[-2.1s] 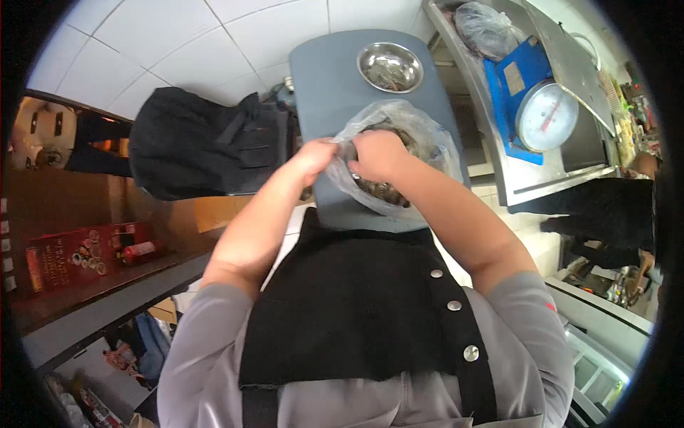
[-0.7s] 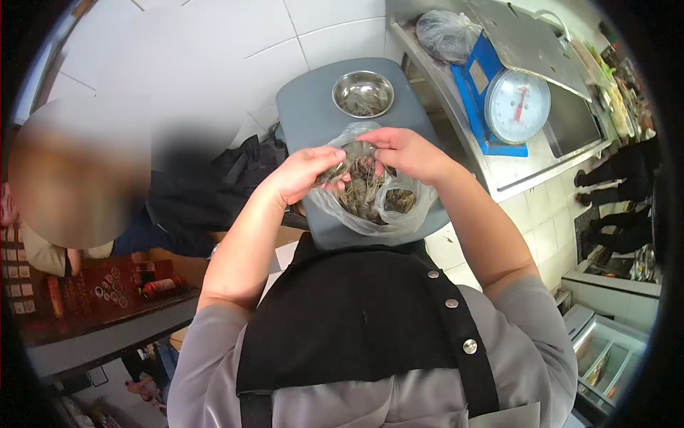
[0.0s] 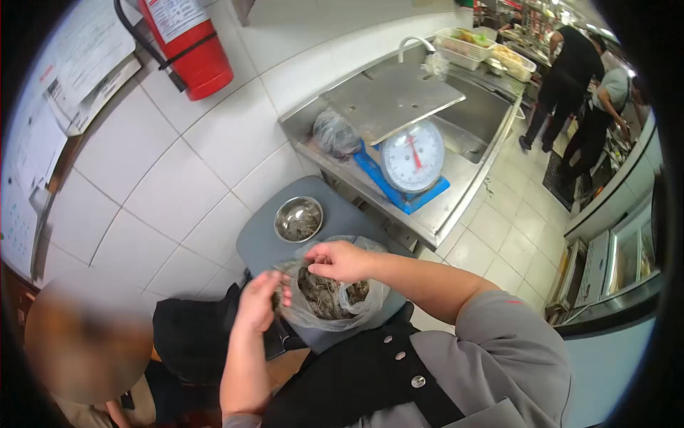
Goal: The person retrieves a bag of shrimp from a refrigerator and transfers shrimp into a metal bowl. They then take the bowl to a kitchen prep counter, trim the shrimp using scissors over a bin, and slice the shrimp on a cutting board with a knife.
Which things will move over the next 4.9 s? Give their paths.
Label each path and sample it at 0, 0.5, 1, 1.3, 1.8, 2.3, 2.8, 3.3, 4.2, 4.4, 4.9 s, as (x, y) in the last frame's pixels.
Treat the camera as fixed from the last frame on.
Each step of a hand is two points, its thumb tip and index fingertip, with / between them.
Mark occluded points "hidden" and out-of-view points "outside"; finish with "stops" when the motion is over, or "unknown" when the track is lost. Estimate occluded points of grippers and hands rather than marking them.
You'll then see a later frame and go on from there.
raw grey shrimp: (281, 291) (250, 254) (269, 228) hidden hidden hidden hidden hidden hidden hidden hidden
raw grey shrimp: hidden hidden hidden hidden hidden hidden (314, 304) (303, 288) hidden hidden hidden
raw grey shrimp: hidden hidden hidden hidden hidden hidden hidden hidden hidden (313, 310) (305, 290)
left hand: (275, 272)/(286, 278) (237, 241)/(252, 245) (260, 215)/(268, 219) (282, 252)/(280, 253) (293, 304)/(290, 303) (300, 300)/(293, 286) (311, 306)/(308, 296) (284, 275)/(291, 281) (309, 321)/(308, 311) (310, 317)/(310, 307) (300, 277)/(301, 285)
right hand: (313, 270)/(309, 261) (379, 273)/(376, 268) (408, 280)/(408, 276) (406, 277)/(405, 273) (338, 286)/(334, 279) (360, 315)/(363, 310) (358, 316)/(359, 312) (323, 298)/(315, 276) (358, 326)/(356, 320) (359, 325)/(358, 319) (329, 299)/(320, 278)

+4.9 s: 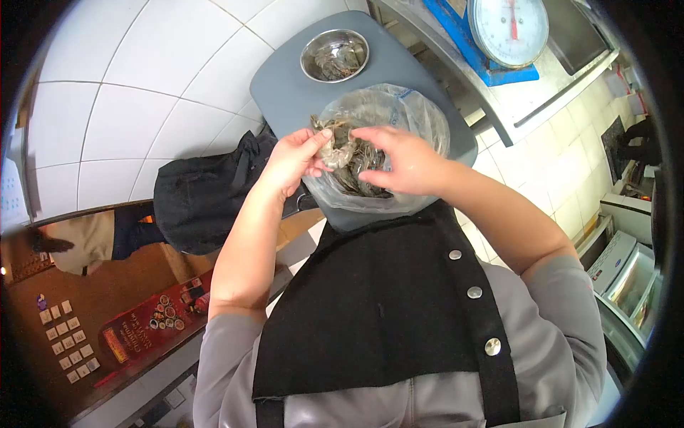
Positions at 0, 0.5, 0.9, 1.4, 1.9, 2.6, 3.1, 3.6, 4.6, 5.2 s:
clear plastic bag of shrimp: (378, 144) (378, 144) (371, 150) (374, 151) (375, 151) (371, 150) (371, 150) (374, 149) (365, 147) (363, 151)
raw grey shrimp: (333, 153) (345, 181) (345, 181) hidden hidden hidden hidden hidden hidden hidden
raw grey shrimp: hidden hidden hidden hidden hidden hidden (359, 175) (340, 186) hidden hidden
left hand: (328, 133)/(328, 142) (325, 175)/(328, 171) (334, 183)/(336, 170) (329, 182)/(329, 173) (321, 166)/(321, 164) (348, 191)/(348, 184) (360, 174)/(352, 171) (332, 178)/(333, 170) (280, 43)/(281, 47) (302, 137)/(303, 147)
right hand: (366, 171)/(358, 138) (360, 165)/(358, 157) (381, 190)/(380, 176) (426, 195)/(436, 184) (426, 193)/(435, 184) (419, 196)/(427, 189) (409, 201)/(418, 192) (419, 188)/(427, 184) (411, 189)/(418, 181) (441, 171)/(434, 157)

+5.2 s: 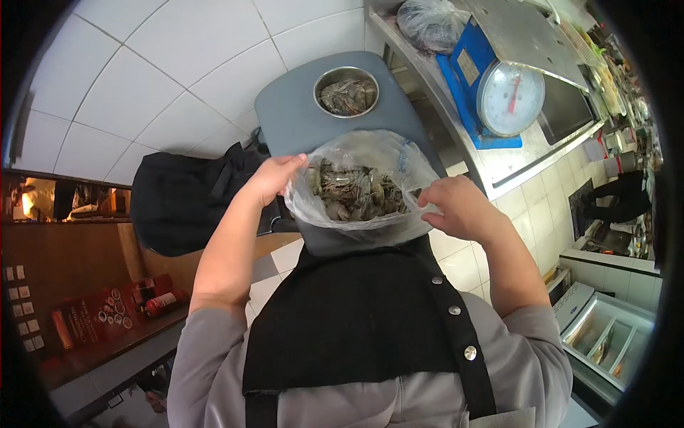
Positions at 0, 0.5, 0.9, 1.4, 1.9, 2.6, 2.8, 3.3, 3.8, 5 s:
clear plastic bag of shrimp: (361, 188) (383, 194) (406, 210) (405, 211) (401, 199) (383, 187) (387, 192) (387, 192) (388, 192) (412, 320)
left hand: (306, 163)/(302, 172) (286, 141)/(290, 150) (387, 176)/(388, 151) (397, 147)/(394, 160) (389, 161)/(395, 151) (366, 208)/(353, 215) (369, 174)/(369, 184) (395, 162)/(389, 169) (383, 152)/(380, 148) (370, 243)/(373, 234)
right hand: (430, 218)/(427, 205) (456, 192)/(471, 184) (410, 167)/(421, 157) (402, 161)/(400, 155) (391, 136)/(381, 145) (409, 134)/(414, 133) (413, 145)/(416, 147) (407, 168)/(406, 164) (394, 155)/(383, 150) (410, 312)/(415, 308)

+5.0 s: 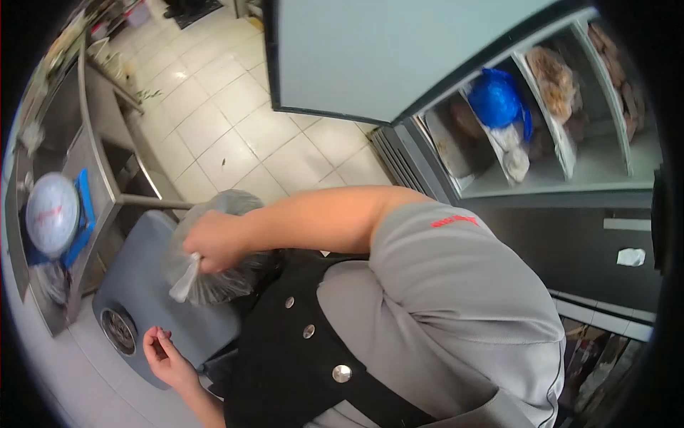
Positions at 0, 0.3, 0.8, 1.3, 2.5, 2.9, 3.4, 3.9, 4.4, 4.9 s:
clear plastic bag of shrimp: (219, 251) (341, 169) (461, 136) hidden hidden hidden hidden hidden hidden hidden
small steel bowl: (118, 332) (118, 332) (118, 332) (118, 332) (103, 287) (144, 203) (176, 80) (160, 21) (131, 16) outside
refrigerator door: (395, 48) (395, 48) (395, 48) (395, 48) (375, 19) (499, 153) (497, 117) (497, 117) hidden hidden
left hand: (158, 334)/(156, 328) (204, 264)/(202, 259) (224, 235)/(222, 233) (166, 298)/(167, 303) (112, 319)/(113, 311) (139, 246)/(142, 236) (154, 112)/(161, 108) (144, 38)/(148, 38) (122, 28)/(124, 27) outside
right hand: (203, 267)/(205, 256) (342, 177)/(342, 176) (475, 133)/(478, 131) (339, 138)/(340, 136) (246, 98)/(260, 85) (344, 203)/(337, 203) (351, 128)/(351, 136) (310, 56)/(316, 62) outside outside

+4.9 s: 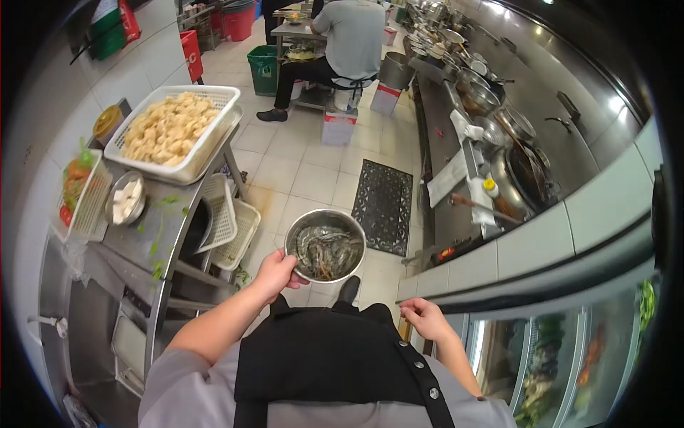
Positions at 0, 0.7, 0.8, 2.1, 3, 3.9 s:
small steel bowl: (325, 246) (326, 97) (316, 87) (244, 16) (293, 6) (300, 7)
left hand: (295, 260)/(300, 257) (314, 104)/(314, 110) (305, 96)/(308, 101) (212, 36)/(213, 42) (228, 24)/(227, 27) (232, 30)/(231, 33)
right hand: (403, 310)/(402, 308) (343, 105)/(342, 114) (336, 93)/(335, 103) (250, 20)/(247, 23) (293, 7)/(289, 11) (298, 8)/(298, 11)

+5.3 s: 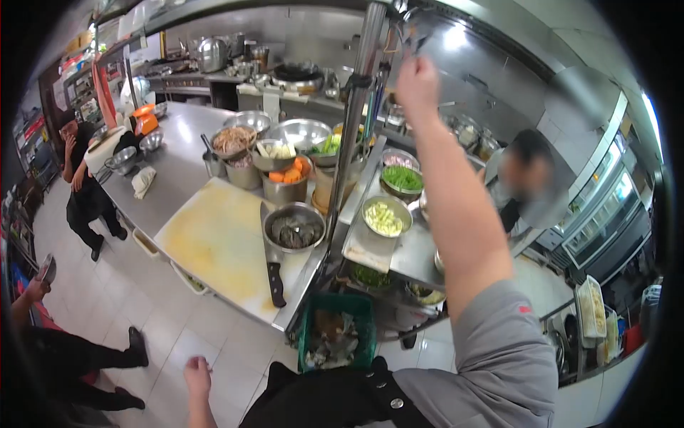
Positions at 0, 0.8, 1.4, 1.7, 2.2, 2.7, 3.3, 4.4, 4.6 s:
black-handled kitchen scissors: (415, 37) (353, 321) (369, 355) (397, 368) (416, 355) (386, 344) (364, 363) (361, 369) (364, 369)
raw grey shrimp: hidden hidden hidden hidden (271, 195) (329, 350) (327, 365) (327, 373) (329, 367)
left hand: (201, 356)/(203, 359) (339, 336)/(330, 336) (357, 313)/(359, 297) (283, 226)/(278, 207) (271, 204)/(264, 194) (332, 354)/(330, 349) (333, 367)/(331, 360) (340, 364)/(336, 371) (335, 362)/(331, 368)
right hand: (409, 55)/(407, 61) (373, 324)/(367, 311) (380, 374)/(372, 368) (400, 388)/(395, 381) (416, 374)/(413, 366) (393, 362)/(393, 344) (378, 377)/(376, 360) (359, 374)/(369, 380) (360, 373)/(369, 380)

